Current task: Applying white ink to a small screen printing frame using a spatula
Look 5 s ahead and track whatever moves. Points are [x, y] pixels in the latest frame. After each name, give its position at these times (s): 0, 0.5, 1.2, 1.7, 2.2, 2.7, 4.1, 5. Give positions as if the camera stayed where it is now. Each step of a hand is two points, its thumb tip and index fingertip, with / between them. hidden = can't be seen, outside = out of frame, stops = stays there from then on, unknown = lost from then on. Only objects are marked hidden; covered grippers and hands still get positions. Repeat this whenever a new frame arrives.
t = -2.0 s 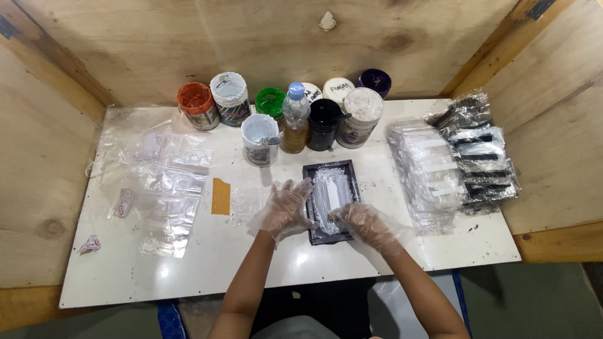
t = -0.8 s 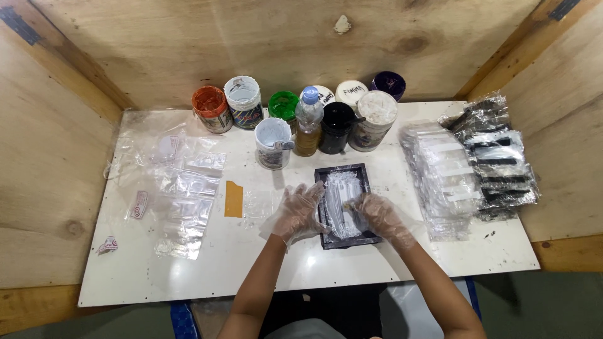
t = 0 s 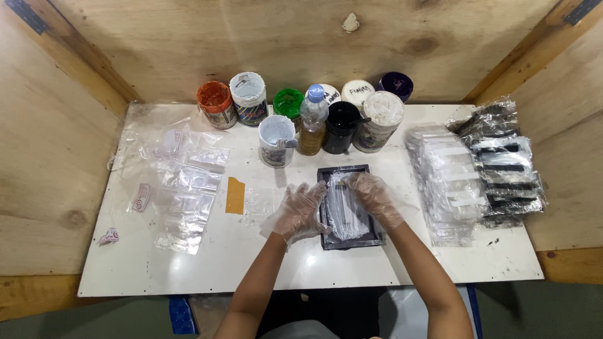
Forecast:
small dark screen printing frame: [349, 207] [349, 209] [353, 210] [354, 211] [349, 210] [350, 208] [401, 205] [325, 207]
small yellow squeegee spatula: [347, 181] [349, 217] [350, 183] [347, 172] [323, 168] stops
left hand: [332, 234]/[327, 188] [338, 236]/[331, 190] [340, 236]/[331, 192] [340, 235]/[330, 192] [338, 233]/[330, 191] [325, 215]/[317, 181] [318, 216]/[320, 194] [311, 199]/[294, 184]
right hand: [354, 179]/[354, 182] [357, 215]/[358, 214] [354, 186]/[360, 185] [346, 170]/[349, 165] [368, 192]/[374, 187] [367, 201]/[379, 197] [423, 212]/[438, 213] [344, 204]/[354, 194]

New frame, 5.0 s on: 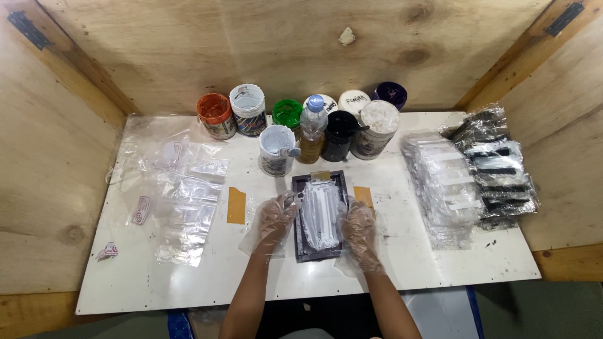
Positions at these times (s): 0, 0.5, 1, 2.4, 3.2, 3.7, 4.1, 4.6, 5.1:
small yellow squeegee spatula: [321, 176] [321, 176] [321, 176] [314, 180] [318, 220] [323, 238] [322, 191] [314, 219] [313, 234]
left hand: [306, 208]/[290, 193] [302, 207]/[292, 200] [319, 221]/[313, 216] [302, 239]/[292, 201] [301, 238]/[286, 224] [282, 195]/[277, 210] [277, 195]/[277, 207] [282, 197]/[279, 209] [286, 196]/[283, 210]
right hand: [340, 212]/[349, 202] [347, 203]/[341, 201] [347, 180]/[369, 165] [317, 186]/[315, 178] [325, 226]/[330, 226] [322, 235]/[329, 240] [325, 196]/[329, 192] [328, 227]/[330, 225] [340, 232]/[338, 239]

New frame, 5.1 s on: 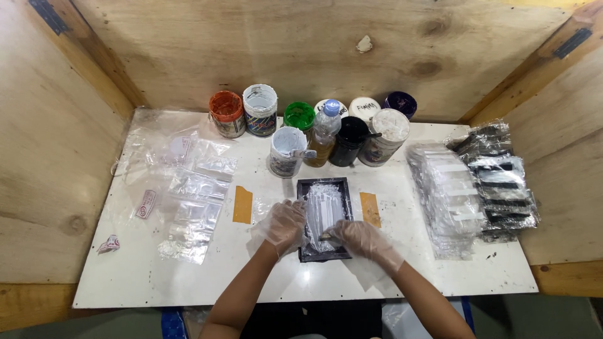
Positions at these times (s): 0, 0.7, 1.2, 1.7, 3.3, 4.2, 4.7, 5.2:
small dark screen printing frame: [325, 219] [321, 215] [323, 215] [324, 217] [282, 220] [246, 219] [226, 214] [263, 220]
small yellow squeegee spatula: [326, 234] [312, 173] [333, 173] stops
left hand: [295, 196]/[291, 210] [285, 192]/[281, 204] [265, 192]/[269, 192] [309, 233]/[300, 217] [262, 230]/[254, 227] [222, 236]/[213, 230] [187, 252]/[195, 231] [241, 233]/[233, 227]
right hand: [344, 235]/[342, 242] [323, 179]/[319, 175] [338, 162]/[329, 161] [378, 191]/[363, 192] [364, 201]/[359, 195] [361, 203]/[361, 193] [292, 220]/[279, 212] [305, 198]/[291, 205]

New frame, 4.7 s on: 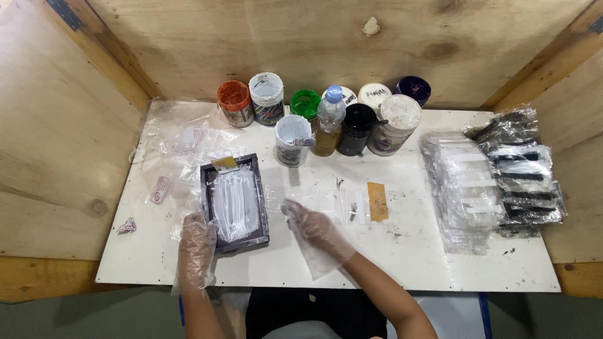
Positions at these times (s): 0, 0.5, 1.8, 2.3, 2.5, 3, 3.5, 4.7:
small dark screen printing frame: [235, 204] [267, 212] [304, 203] stops
small yellow squeegee spatula: [224, 164] [224, 164] [224, 164] [293, 173] [299, 178] [286, 196] [289, 219] [293, 167]
left hand: [197, 240]/[205, 220] [245, 223]/[239, 217] [289, 220]/[277, 208] [286, 216]/[282, 203] stops
right hand: [292, 213]/[281, 205] [305, 191]/[291, 197] [332, 180]/[334, 170] [309, 177]/[310, 165] [317, 182]/[320, 182] [314, 199]/[316, 201] [308, 225]/[317, 228] [312, 163]/[322, 158]

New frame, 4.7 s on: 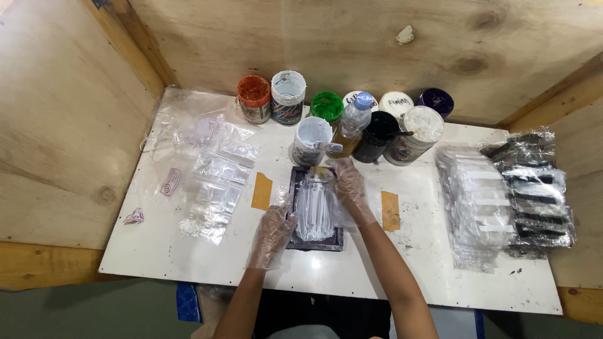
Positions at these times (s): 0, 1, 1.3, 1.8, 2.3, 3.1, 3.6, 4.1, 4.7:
small dark screen printing frame: [316, 208] [314, 208] [314, 207] [267, 203] [277, 207] [293, 206] stops
small yellow squeegee spatula: [320, 172] [300, 172] [300, 172] [300, 172] [300, 172] [300, 172] [300, 172] [289, 176] [289, 210]
left hand: [298, 218]/[295, 208] [278, 237]/[294, 212] [294, 215]/[286, 210] [252, 217]/[241, 210] [263, 218]/[253, 209] [252, 223]/[274, 207] [254, 220]/[273, 205] [257, 222]/[273, 208] [267, 216]/[268, 204]
right hand: [327, 166]/[338, 161] [383, 206]/[385, 216] [376, 206]/[380, 212] [373, 209]/[378, 206] [379, 207]/[381, 209] [382, 207]/[381, 211] [314, 182]/[316, 178] [299, 178]/[302, 174] [292, 207]/[292, 213]

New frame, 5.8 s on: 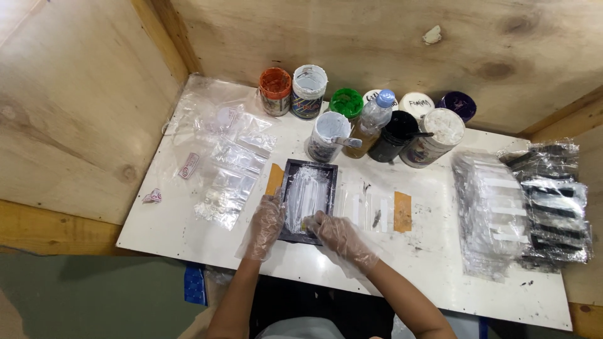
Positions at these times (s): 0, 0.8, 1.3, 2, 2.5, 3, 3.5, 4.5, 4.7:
small dark screen printing frame: [306, 202] [307, 201] [307, 201] [306, 203] [302, 199] [285, 193] [258, 195] [265, 199] [265, 199]
small yellow squeegee spatula: [307, 224] [313, 171] [334, 168] stops
clear plastic sheet with orange taped ends: [358, 206] [358, 206] [358, 206] [358, 206] [358, 206] [358, 206] [358, 206] [373, 215] [378, 215]
left hand: [288, 206]/[279, 201] [271, 210]/[283, 198] [276, 205]/[279, 193] [284, 208]/[277, 186] [277, 205]/[278, 194] [269, 201]/[261, 193] [236, 207]/[232, 201] [319, 202]/[310, 190] [331, 194]/[324, 191]
right hand: [302, 221]/[314, 227] [310, 161]/[314, 159] [332, 161]/[330, 156] [423, 195]/[410, 194] [410, 200]/[403, 196] [396, 201]/[399, 195] [396, 201]/[403, 189] [432, 206]/[441, 199] [440, 207]/[448, 200]

